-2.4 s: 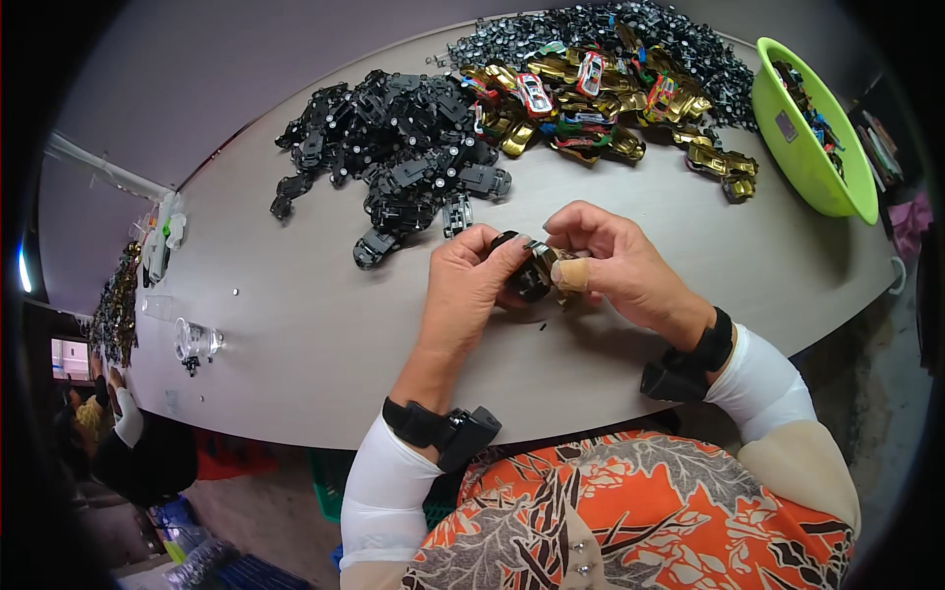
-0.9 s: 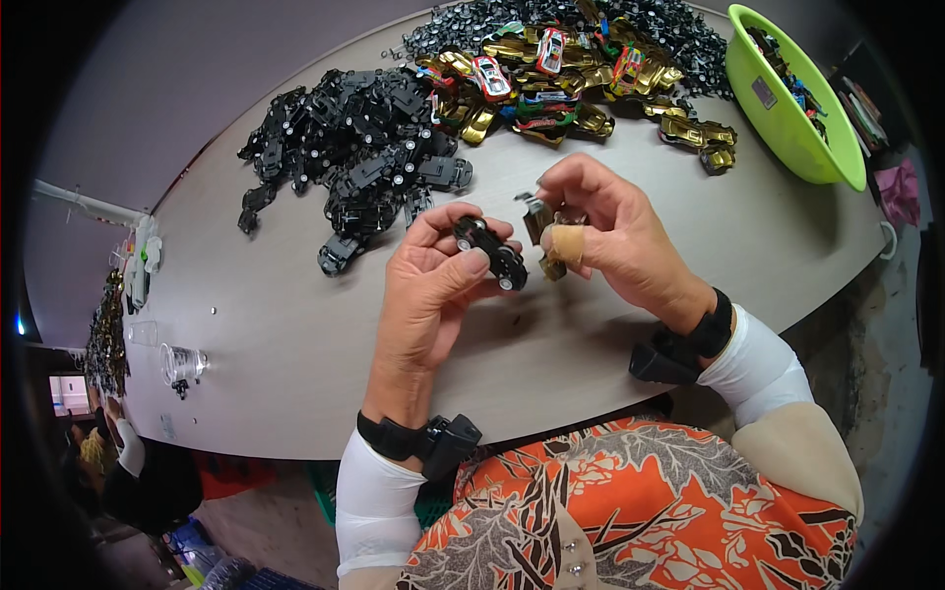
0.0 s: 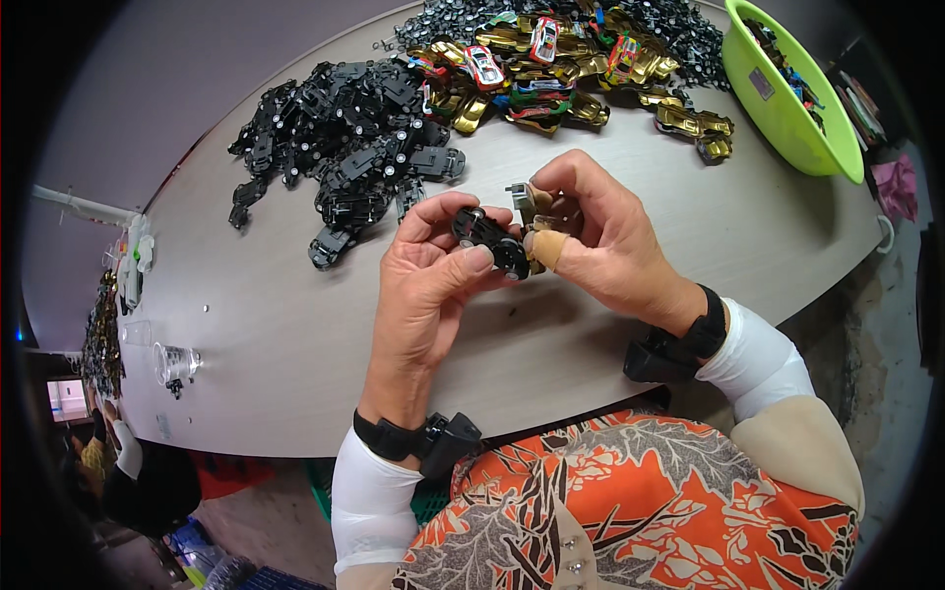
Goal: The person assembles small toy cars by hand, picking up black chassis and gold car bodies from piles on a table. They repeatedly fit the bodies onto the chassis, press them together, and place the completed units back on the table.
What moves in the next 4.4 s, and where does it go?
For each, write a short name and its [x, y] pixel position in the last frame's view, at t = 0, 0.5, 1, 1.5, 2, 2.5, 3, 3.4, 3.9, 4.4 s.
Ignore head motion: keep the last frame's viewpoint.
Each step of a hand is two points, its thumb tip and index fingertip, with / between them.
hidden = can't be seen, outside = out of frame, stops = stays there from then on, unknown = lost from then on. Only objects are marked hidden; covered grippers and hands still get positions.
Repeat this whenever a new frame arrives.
black toy car chassis: [492, 243] [501, 252] [498, 256] [510, 260] [502, 273] [508, 275] [487, 263] [509, 274] [510, 286] [513, 286]
gold car body with yellow and black paint: [532, 221] [516, 234] [511, 251] [520, 257] [505, 260] [508, 265] [480, 229] [517, 260] [522, 275] [524, 274]
small metal hand tool: hidden hidden hidden hidden [539, 264] [534, 272] [539, 244] [542, 261] [548, 275] [546, 278]
left hand: [489, 253]/[470, 198] [503, 259]/[491, 204] [486, 240]/[495, 204] [510, 265]/[509, 215] [522, 288]/[523, 263] [530, 288]/[533, 268] [493, 243]/[492, 223] [530, 284]/[529, 266] [536, 303]/[539, 283] [533, 300]/[538, 282]
right hand: [532, 239]/[537, 201] [529, 261]/[512, 213] [521, 251]/[503, 216] [526, 261]/[526, 235] [551, 268]/[539, 262] [544, 270]/[527, 264] [549, 247]/[539, 241] [555, 263]/[541, 255] [557, 281]/[544, 268] [556, 280]/[546, 272]

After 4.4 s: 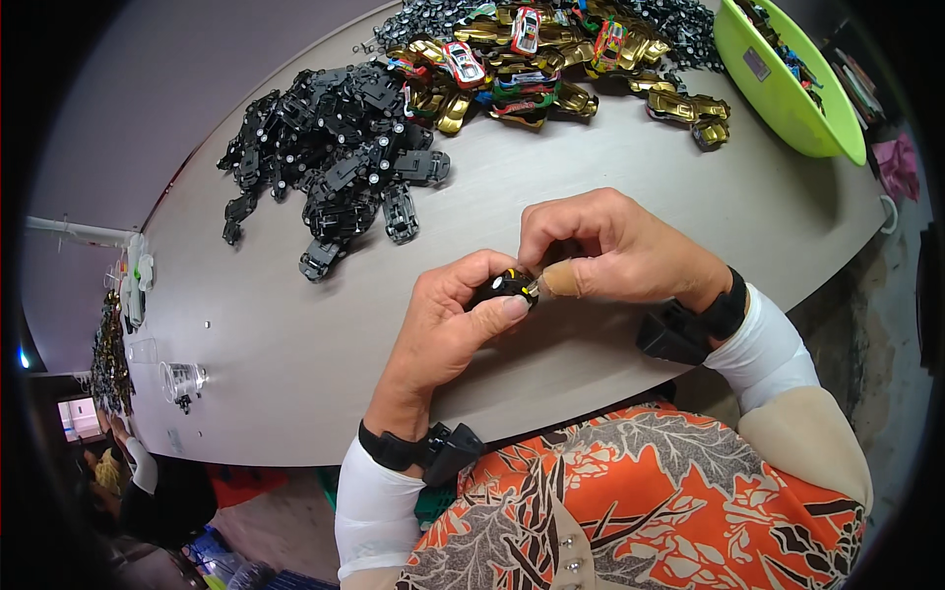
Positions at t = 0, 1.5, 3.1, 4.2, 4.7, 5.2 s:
black toy car chassis: hidden hidden [493, 247] [489, 226] [494, 227] [504, 231]
gold car body with blue paint: hidden hidden [529, 232] [539, 208] [536, 208] [519, 221]
small metal hand tool: [536, 283] [554, 103] hidden hidden hidden hidden
left hand: [524, 305]/[529, 286] [382, 455]/[366, 432] [486, 247]/[494, 190] [483, 237]/[476, 180] [495, 239]/[478, 182] [514, 252]/[500, 189]
right hand: [546, 285]/[536, 277] [560, 107]/[561, 95] [539, 245]/[516, 214] [546, 229]/[544, 168] [544, 228]/[542, 182] [542, 248]/[514, 196]

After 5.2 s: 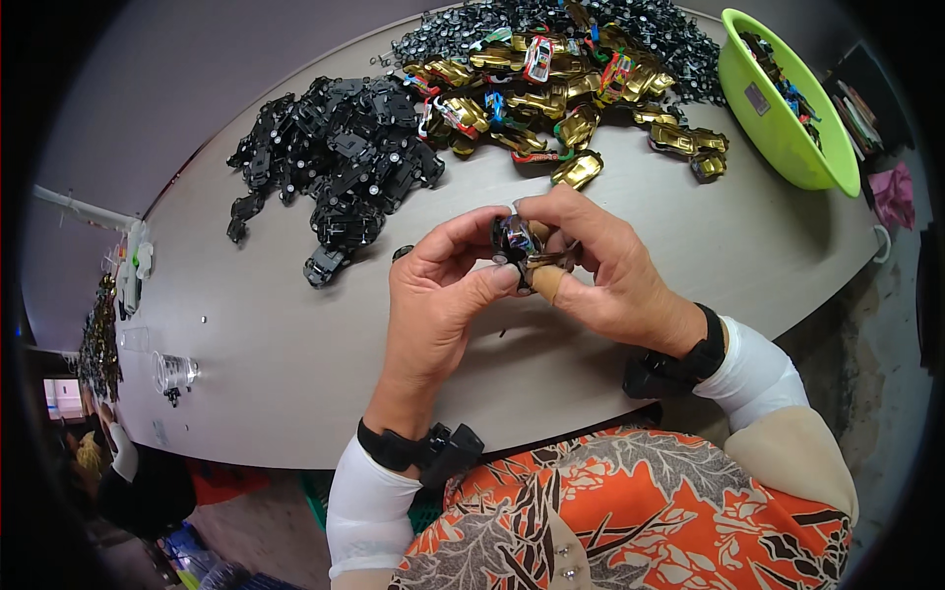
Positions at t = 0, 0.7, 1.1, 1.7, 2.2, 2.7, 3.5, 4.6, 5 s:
black toy car chassis: [506, 251] [519, 274] [515, 285] [519, 291] [493, 268] [523, 281] [493, 338] hidden hidden
gold car body with blue paint: [521, 242] [528, 267] [518, 273] [518, 282] [498, 259] [530, 269] [497, 326] hidden hidden
black toy car chassis: [402, 255] [402, 255] [402, 255] [402, 255] [402, 255] [402, 255] [402, 255] [429, 257] [463, 257]
gold car body with green and red paint: [577, 171] [577, 171] [577, 171] [577, 171] [577, 171] [577, 171] [577, 171] [577, 171] [565, 277]
small metal hand tool: hidden [553, 255] [555, 274] [543, 289] [555, 255] [556, 274] [525, 332] [586, 194] hidden
left hand: [515, 271]/[505, 211] [521, 267]/[528, 219] [535, 306]/[530, 278] [540, 306]/[538, 294] [500, 260]/[495, 236] [532, 292]/[536, 269] [506, 348]/[503, 333] [428, 265]/[412, 223] [463, 267]/[459, 214]
right hand: [542, 269]/[519, 218] [540, 271]/[532, 237] [567, 276]/[552, 268] [554, 286]/[540, 278] [566, 253]/[560, 242] [567, 277]/[562, 273] [537, 341]/[522, 325] [585, 208]/[574, 192] [592, 245]/[567, 240]

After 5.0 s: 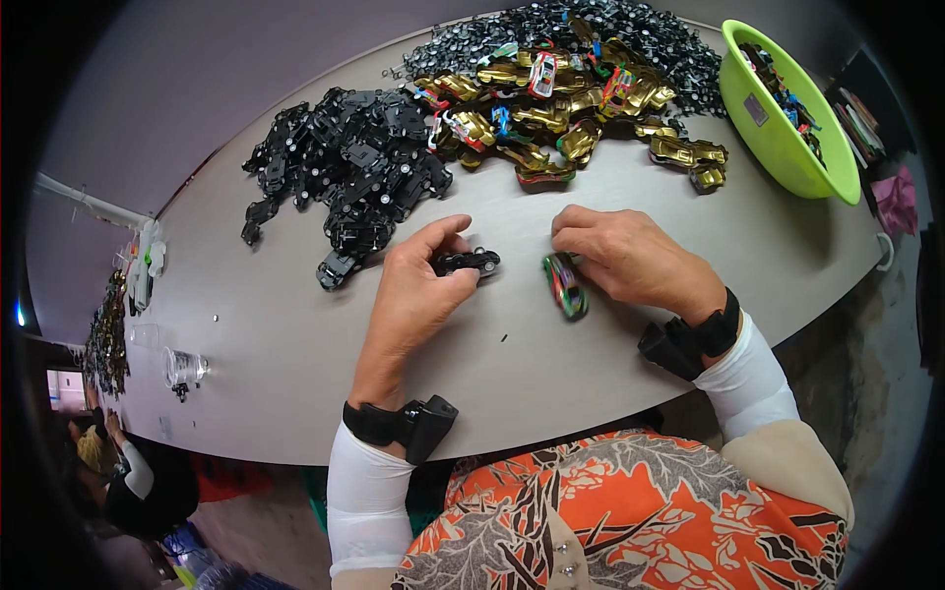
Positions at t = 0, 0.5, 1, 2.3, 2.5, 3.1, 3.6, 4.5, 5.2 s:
black toy car chassis: [467, 264] [468, 271] [479, 253] [496, 275] [479, 268] [498, 270] [501, 264] [516, 269] [519, 274]
gold car body with green and red paint: [564, 285] [555, 289] [542, 257] [520, 277] [549, 245] [548, 238] [542, 245] [525, 260] [529, 268]
left hand: [467, 274]/[464, 224] [483, 292]/[474, 227] [489, 276]/[480, 240] [503, 266]/[490, 246] [490, 254]/[474, 240] [502, 263]/[492, 250] [503, 261]/[490, 233] [522, 282]/[515, 233] [514, 265]/[528, 234]
right hand: [591, 254]/[567, 249] [581, 298]/[576, 281] [549, 280]/[540, 244] [532, 298]/[527, 271] [549, 255]/[549, 231] [550, 248]/[545, 216] [545, 256]/[543, 223] [547, 280]/[528, 243] [542, 282]/[530, 254]

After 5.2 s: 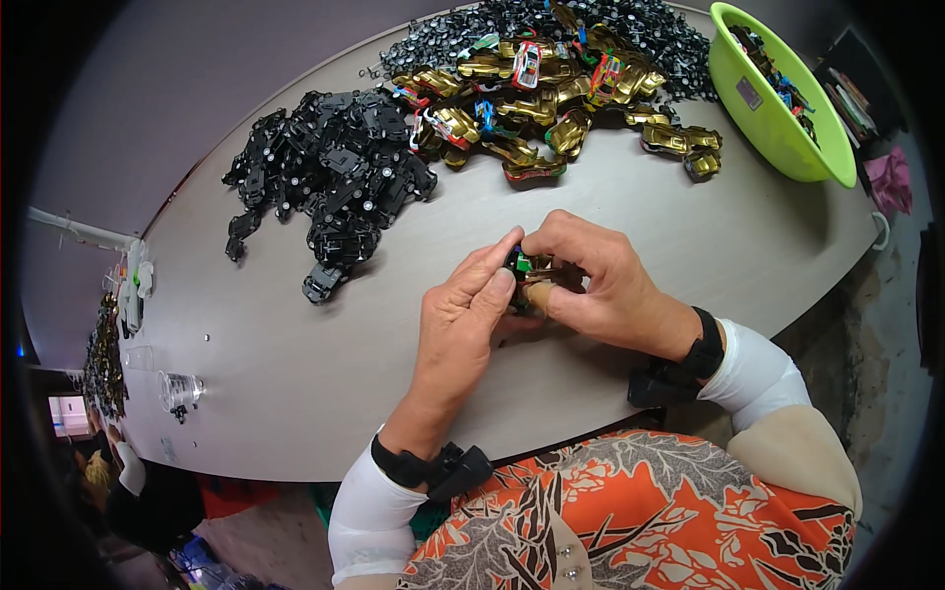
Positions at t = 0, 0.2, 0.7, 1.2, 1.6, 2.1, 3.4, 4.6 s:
black toy car chassis: [514, 280] [513, 284] [518, 286] [500, 293] [513, 302] [513, 304] [495, 303] [506, 313]
gold car body with green and red paint: [524, 271] [520, 277] [527, 275] [509, 276] [511, 291] [504, 299] [504, 282] [516, 300]
small metal hand tool: [546, 274] [542, 279] [547, 272] [546, 250] [546, 296] [538, 300] [546, 273] [535, 281]
left hand: [509, 269]/[521, 234] [507, 272]/[519, 238] [511, 295]/[519, 248] [511, 295]/[511, 270] [533, 316]/[532, 296] [528, 314]/[531, 296] [515, 290]/[512, 280] [521, 308]/[524, 305]
right hand: [539, 285]/[524, 256] [535, 288]/[517, 259] [531, 289]/[530, 261] [558, 255]/[548, 253] [556, 297]/[544, 291] [544, 298]/[529, 290] [559, 279]/[551, 278] [545, 287]/[530, 275]

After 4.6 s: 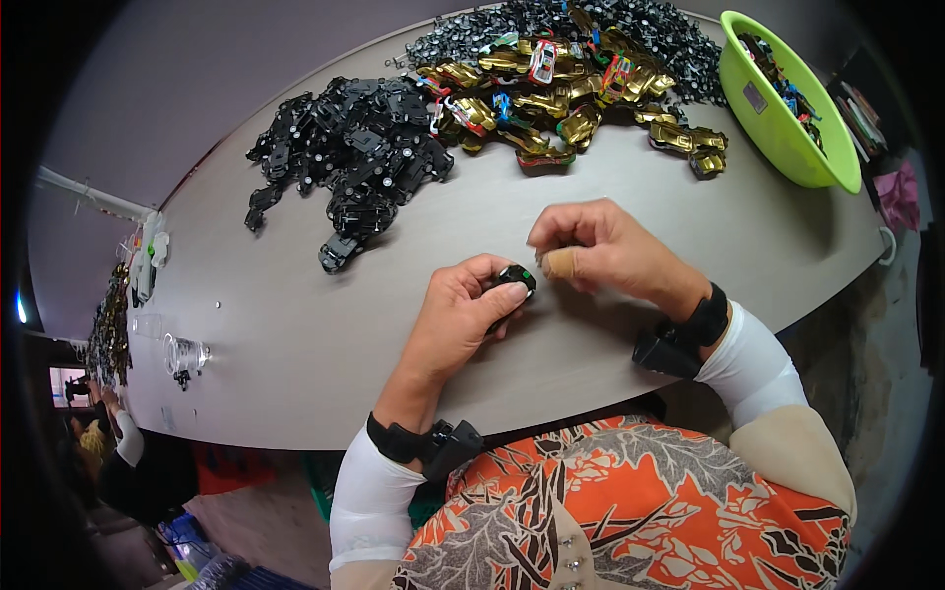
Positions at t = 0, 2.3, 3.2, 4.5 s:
black toy car chassis: hidden [463, 237] [490, 248] [510, 245]
gold car body with green paint: [545, 161] [577, 216] [532, 248] [538, 225]
left hand: [526, 285]/[529, 283] [488, 251]/[478, 211] [506, 237]/[501, 222] [512, 254]/[504, 209]
right hand: [549, 265]/[535, 254] [599, 210]/[571, 194] [537, 248]/[523, 227] [545, 248]/[544, 211]

